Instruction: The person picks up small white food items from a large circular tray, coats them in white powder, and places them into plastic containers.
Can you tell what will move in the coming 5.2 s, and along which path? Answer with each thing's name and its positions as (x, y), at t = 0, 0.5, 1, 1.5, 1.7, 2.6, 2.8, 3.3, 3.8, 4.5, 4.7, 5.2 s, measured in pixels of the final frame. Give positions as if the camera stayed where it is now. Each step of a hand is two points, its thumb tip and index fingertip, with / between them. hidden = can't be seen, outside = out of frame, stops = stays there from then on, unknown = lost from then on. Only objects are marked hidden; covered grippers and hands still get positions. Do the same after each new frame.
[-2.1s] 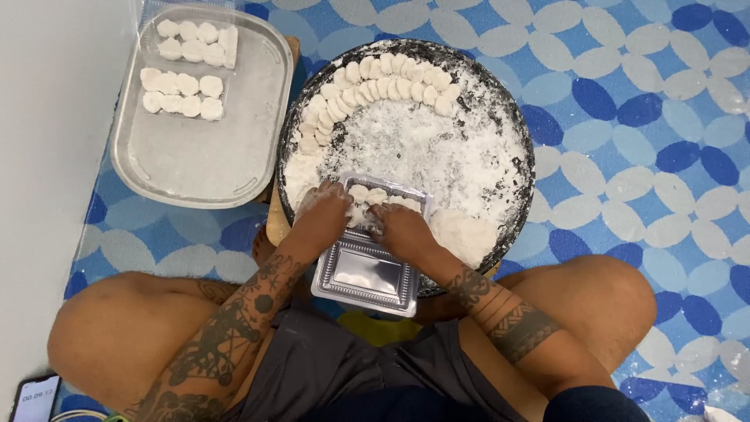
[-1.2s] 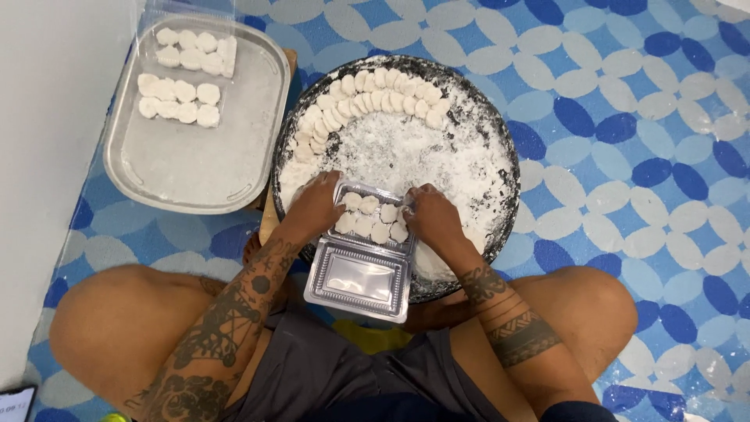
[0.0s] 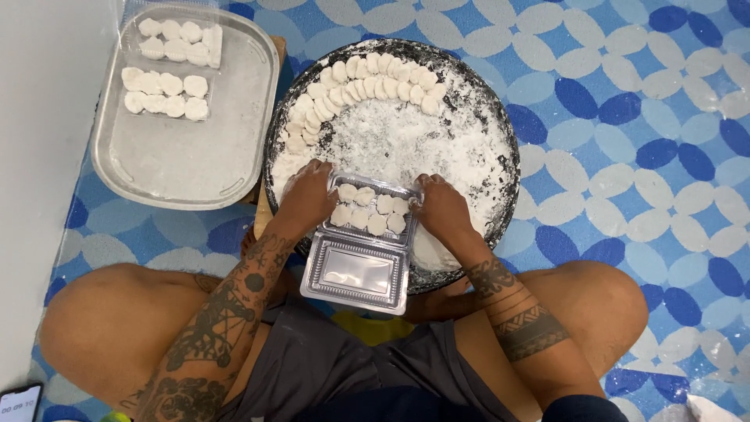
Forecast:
clear plastic clamshell container: (363, 238) (364, 238) (364, 239) (369, 239) (369, 240) (396, 238) (398, 223) (406, 230) (347, 177) (180, 149) (158, 140) (161, 142)
left hand: (336, 193)/(331, 169) (338, 194)/(331, 170) (353, 196)/(350, 170) (378, 201)/(382, 179) (369, 199)/(373, 184) (379, 203)/(381, 188) (359, 177)/(365, 162) (366, 200)/(371, 176) (304, 183)/(301, 148) (163, 161)/(148, 167) (168, 164)/(146, 185) (208, 166)/(168, 188)
right hand: (411, 205)/(417, 187) (422, 201)/(423, 189) (427, 202)/(420, 188) (422, 200)/(421, 189) (429, 199)/(427, 191) (420, 180)/(419, 178) (452, 183)/(434, 176) (480, 160)/(417, 166) (427, 150)/(365, 155) (239, 107)/(237, 122) (233, 111)/(236, 123) (386, 182)/(386, 175)

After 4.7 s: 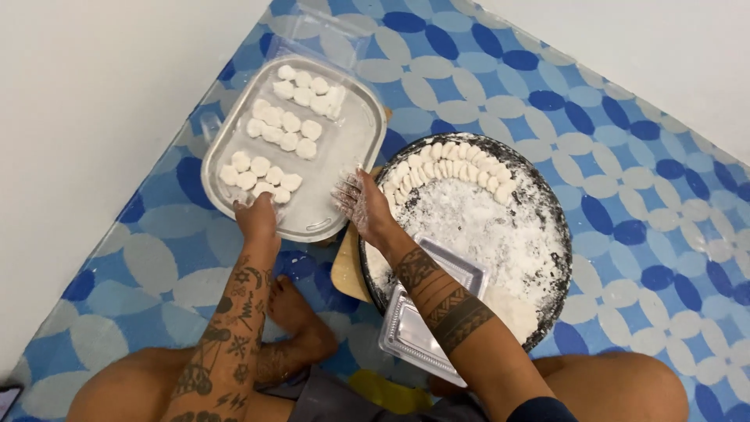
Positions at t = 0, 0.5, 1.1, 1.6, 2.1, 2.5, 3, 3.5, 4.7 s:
clear plastic clamshell container: (432, 308) (435, 310) (462, 311) (432, 307) stops
white dough disc: hidden hidden hidden hidden (512, 176) (550, 230) (537, 247) (534, 244) (508, 241)
white dough disc: hidden hidden hidden hidden hidden (528, 220) (505, 223) (512, 239) hidden
left hand: (274, 191)/(237, 203) (325, 205)/(277, 214) (488, 267)/(471, 228) (473, 259)/(466, 230) (510, 233)/(489, 202) (521, 224)/(515, 221) (500, 236)/(494, 224) (518, 251)/(510, 248) (503, 240)/(476, 225)
right hand: (360, 164)/(344, 171) (469, 256)/(463, 248) (508, 222)/(512, 214) (497, 184)/(508, 167) (508, 187)/(526, 170) (544, 236)/(543, 216) (538, 264)/(538, 244) (533, 253)/(529, 246) (518, 256)/(517, 245)

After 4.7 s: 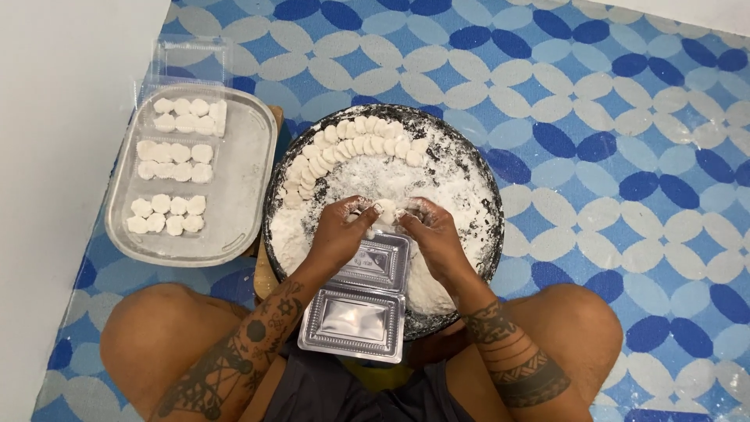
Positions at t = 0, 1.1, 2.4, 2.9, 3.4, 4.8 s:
white dough disc: (386, 211) (389, 254) stops
white dough disc: hidden (353, 226) (382, 232) (385, 236) (383, 235) (374, 250)
left hand: (376, 213)/(360, 203) (361, 252)/(349, 217) (365, 238)/(349, 215) (370, 249)/(367, 229) (373, 246)/(364, 229) (368, 250)/(365, 246)
right hand: (402, 223)/(401, 211) (396, 253)/(400, 238) (391, 235)/(384, 232) (391, 237)/(384, 236) (390, 239)/(386, 237) (389, 267)/(390, 247)

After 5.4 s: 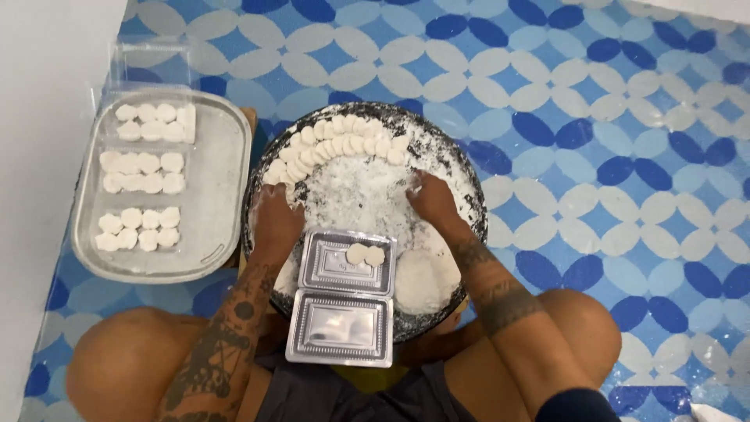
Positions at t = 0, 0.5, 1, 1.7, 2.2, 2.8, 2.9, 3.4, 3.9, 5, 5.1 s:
white dough disc: hidden hidden hidden hidden (407, 153) (376, 212) (378, 221) (360, 239) stops
left hand: (301, 208)/(283, 190) (316, 198)/(295, 177) (315, 202)/(294, 182) (318, 206)/(300, 182) (326, 209)/(309, 186) (359, 224)/(353, 209) (366, 228)/(353, 213) (352, 243)/(343, 248) (362, 248)/(359, 251) (354, 249)/(340, 229) (359, 244)/(343, 227)
right hand: (409, 191)/(416, 179) (393, 160)/(399, 142) (391, 165)/(399, 146) (420, 141)/(431, 136) (401, 163)/(413, 148) (390, 227)/(394, 206) (395, 227)/(398, 211) (361, 251)/(363, 234) (375, 250)/(374, 233) (380, 243)/(377, 225) (372, 246)/(377, 224)

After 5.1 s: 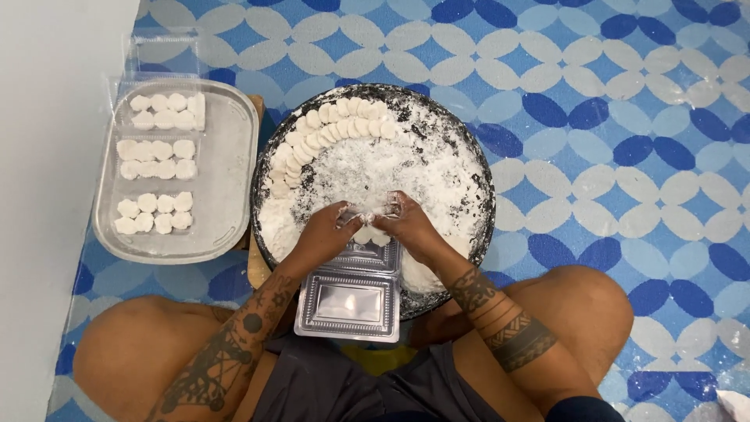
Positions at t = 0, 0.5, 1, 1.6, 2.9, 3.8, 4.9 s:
white dough disc: (370, 218) (370, 228) (364, 217) hidden (351, 233) stops
white dough disc: hidden (355, 226) (345, 215) (331, 227) hidden hidden hidden
left hand: (363, 221)/(347, 208) (366, 242)/(357, 217) (358, 230)/(339, 199) (321, 235)/(328, 218) (350, 257)/(348, 245) (347, 250)/(353, 243) (351, 202)/(335, 184)
right hand: (376, 225)/(381, 205) (373, 222)/(372, 215) (369, 222)/(364, 221) (346, 255)/(340, 233) (377, 256)/(376, 244) (374, 222)/(371, 220) (362, 194)/(367, 185)

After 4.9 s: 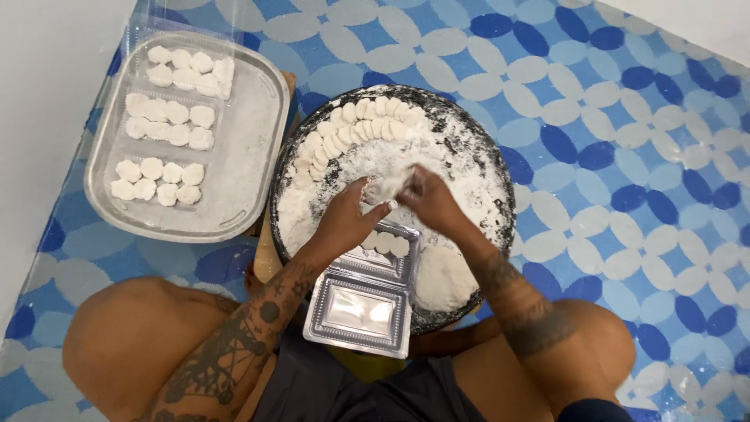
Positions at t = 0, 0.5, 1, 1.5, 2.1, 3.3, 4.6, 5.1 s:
white dough disc: (398, 185) (426, 255) (419, 245) (416, 243) (417, 245) (395, 267) stops
white dough disc: (386, 190) (404, 250) (385, 231) (390, 238) (392, 245) (382, 266) (376, 264) (376, 264)
left hand: (388, 211)/(368, 187) (397, 246)/(392, 217) (367, 237)/(363, 222) (380, 241)/(369, 217) (383, 255)/(377, 227) (375, 271)/(374, 263) (340, 222)/(339, 206) (337, 207)/(330, 187)
right hand: (394, 202)/(400, 193) (427, 263)/(426, 243) (419, 252)/(417, 234) (416, 247)/(412, 234) (414, 250)/(412, 235) (400, 272)/(398, 259) (409, 221)/(414, 201) (401, 128)/(427, 107)

